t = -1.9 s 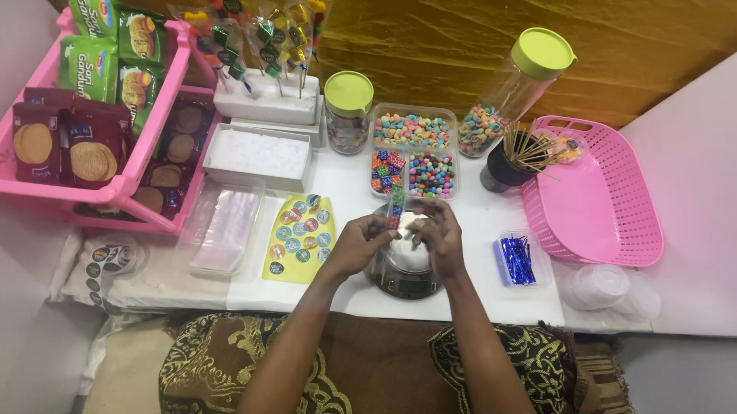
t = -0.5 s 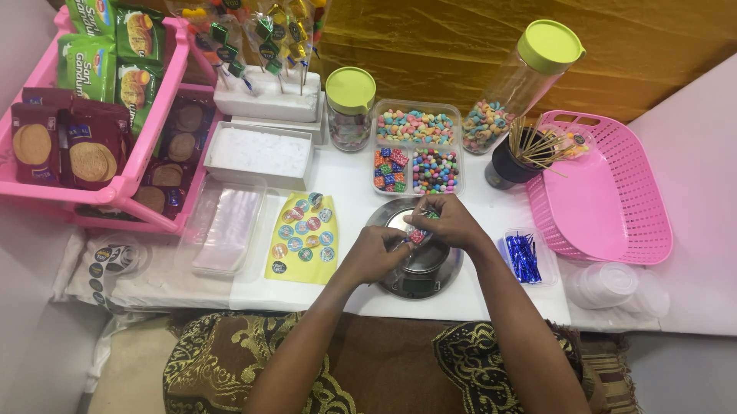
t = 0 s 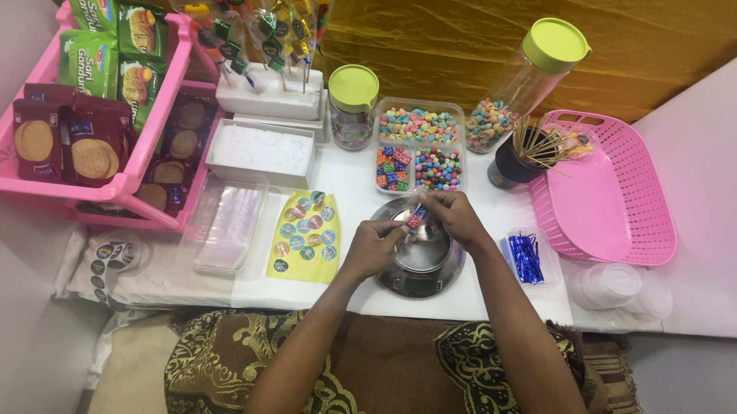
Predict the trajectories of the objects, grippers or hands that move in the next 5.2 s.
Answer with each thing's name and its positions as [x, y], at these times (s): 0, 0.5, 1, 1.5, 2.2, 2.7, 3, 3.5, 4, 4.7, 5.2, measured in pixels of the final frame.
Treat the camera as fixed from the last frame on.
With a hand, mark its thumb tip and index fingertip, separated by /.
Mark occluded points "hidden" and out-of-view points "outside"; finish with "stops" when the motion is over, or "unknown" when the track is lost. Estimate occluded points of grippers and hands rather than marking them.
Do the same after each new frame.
dice skewer in a clear plastic sleeve: [415, 220] [417, 219] [400, 202] [399, 205] [398, 209] [395, 214] [396, 216] [396, 211] [392, 211] [366, 195] [370, 195]
left hand: [406, 227]/[410, 228] [412, 240]/[410, 225] [400, 220]/[396, 212] [398, 219]/[395, 216] [400, 223]/[398, 220] [400, 229]/[398, 223] [402, 231]/[397, 225] [400, 225]/[398, 221] [406, 225]/[405, 225] [378, 201]/[383, 208] [386, 197]/[387, 207]
right hand: [419, 196]/[414, 203] [413, 194]/[408, 200] [406, 216]/[406, 211] [404, 218]/[404, 216] [406, 221]/[405, 218] [405, 219]/[403, 218] [405, 223]/[403, 221] [407, 220]/[404, 218] [404, 221]/[404, 216] [421, 229]/[412, 207] [411, 223]/[414, 221]

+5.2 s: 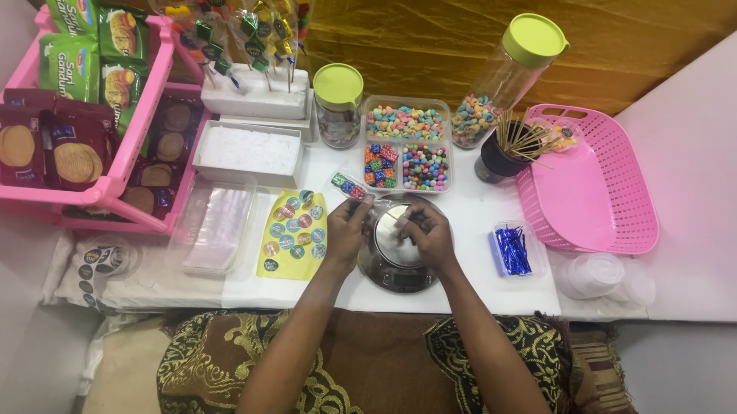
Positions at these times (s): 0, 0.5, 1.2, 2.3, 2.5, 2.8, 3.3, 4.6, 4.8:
dice skewer in a clear plastic sleeve: [358, 193] [376, 190] [364, 185] stops
right hand: [399, 220]/[403, 218] [403, 220]/[409, 214] [403, 216]/[416, 218] [395, 222]/[388, 211] [389, 224]/[386, 208] [384, 225]/[385, 211] [391, 216]/[392, 208] [387, 219]/[382, 214] [389, 221]/[382, 220]

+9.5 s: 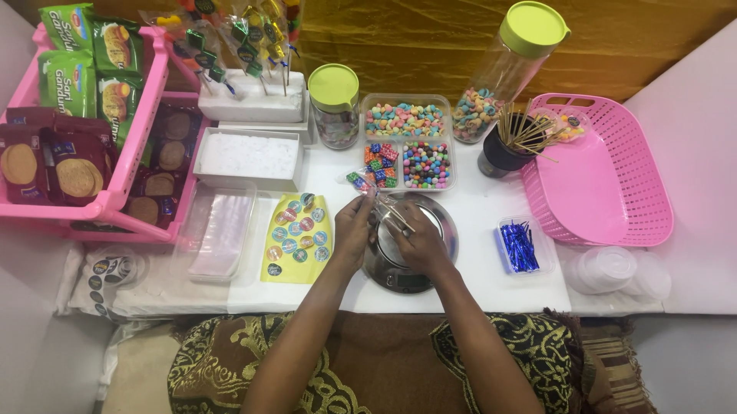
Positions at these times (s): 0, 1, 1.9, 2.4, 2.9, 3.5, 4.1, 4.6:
dice skewer in a clear plastic sleeve: [366, 189] [370, 188] [368, 187] [351, 183] [411, 220] [410, 223] [406, 225] [404, 230]
left hand: [374, 191]/[379, 204] [379, 192]/[383, 201] [378, 190]/[383, 199] [355, 185]/[365, 191] [413, 229]/[413, 228] [398, 220]/[400, 214] [398, 230]/[393, 225] [389, 227]/[380, 228]
right hand: [385, 223]/[384, 219] [384, 224]/[386, 210] [384, 225]/[387, 218] [395, 234]/[389, 232] [423, 206]/[411, 209] [416, 203]/[409, 193] [411, 210]/[422, 184] [409, 212]/[411, 200]

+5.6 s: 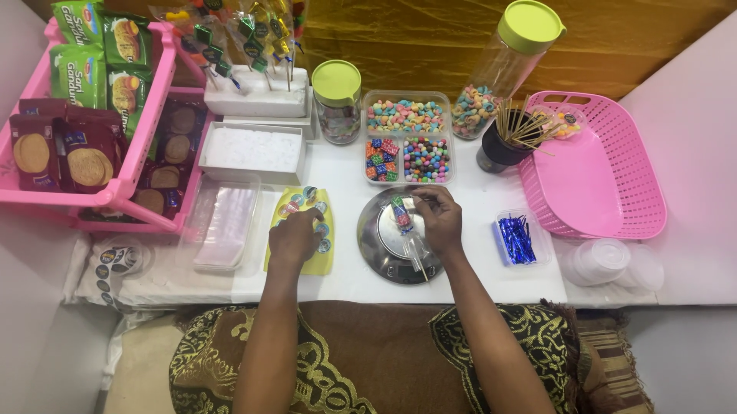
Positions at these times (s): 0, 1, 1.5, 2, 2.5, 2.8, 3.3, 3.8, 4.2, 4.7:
left hand: [316, 234]/[319, 221] [317, 233]/[318, 230] [392, 227]/[381, 222] [400, 220]/[386, 214] [393, 215]/[379, 211] [396, 218]/[377, 205] [393, 215]/[384, 199] [388, 209]/[379, 194] [400, 214]/[387, 197] [403, 217]/[388, 197]
right hand: [413, 200]/[412, 193] [414, 200]/[412, 193] [394, 216]/[398, 196] [402, 209]/[404, 210] [409, 198]/[409, 203] [405, 198]/[405, 193] [402, 201]/[406, 199] [408, 197]/[409, 194] [408, 198]/[409, 196] [404, 199]/[412, 201]

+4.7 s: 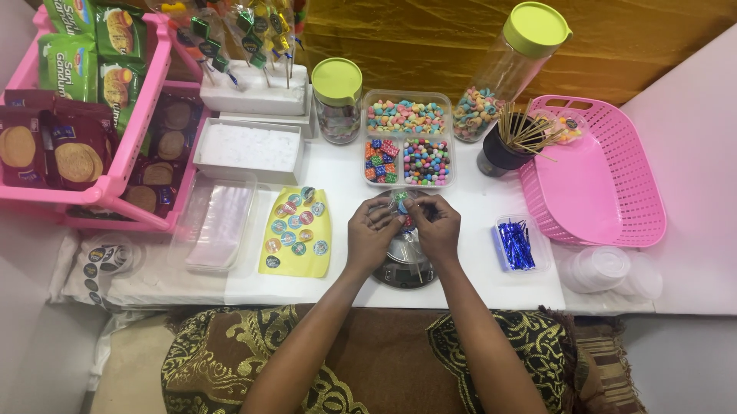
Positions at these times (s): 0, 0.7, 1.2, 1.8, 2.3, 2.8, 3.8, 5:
right hand: [405, 201]/[413, 204] [403, 202]/[414, 212] [397, 204]/[411, 214] [411, 201]/[403, 203] [408, 202]/[401, 206] [413, 202]/[402, 203] [413, 207]/[404, 209] [410, 205]/[400, 214]

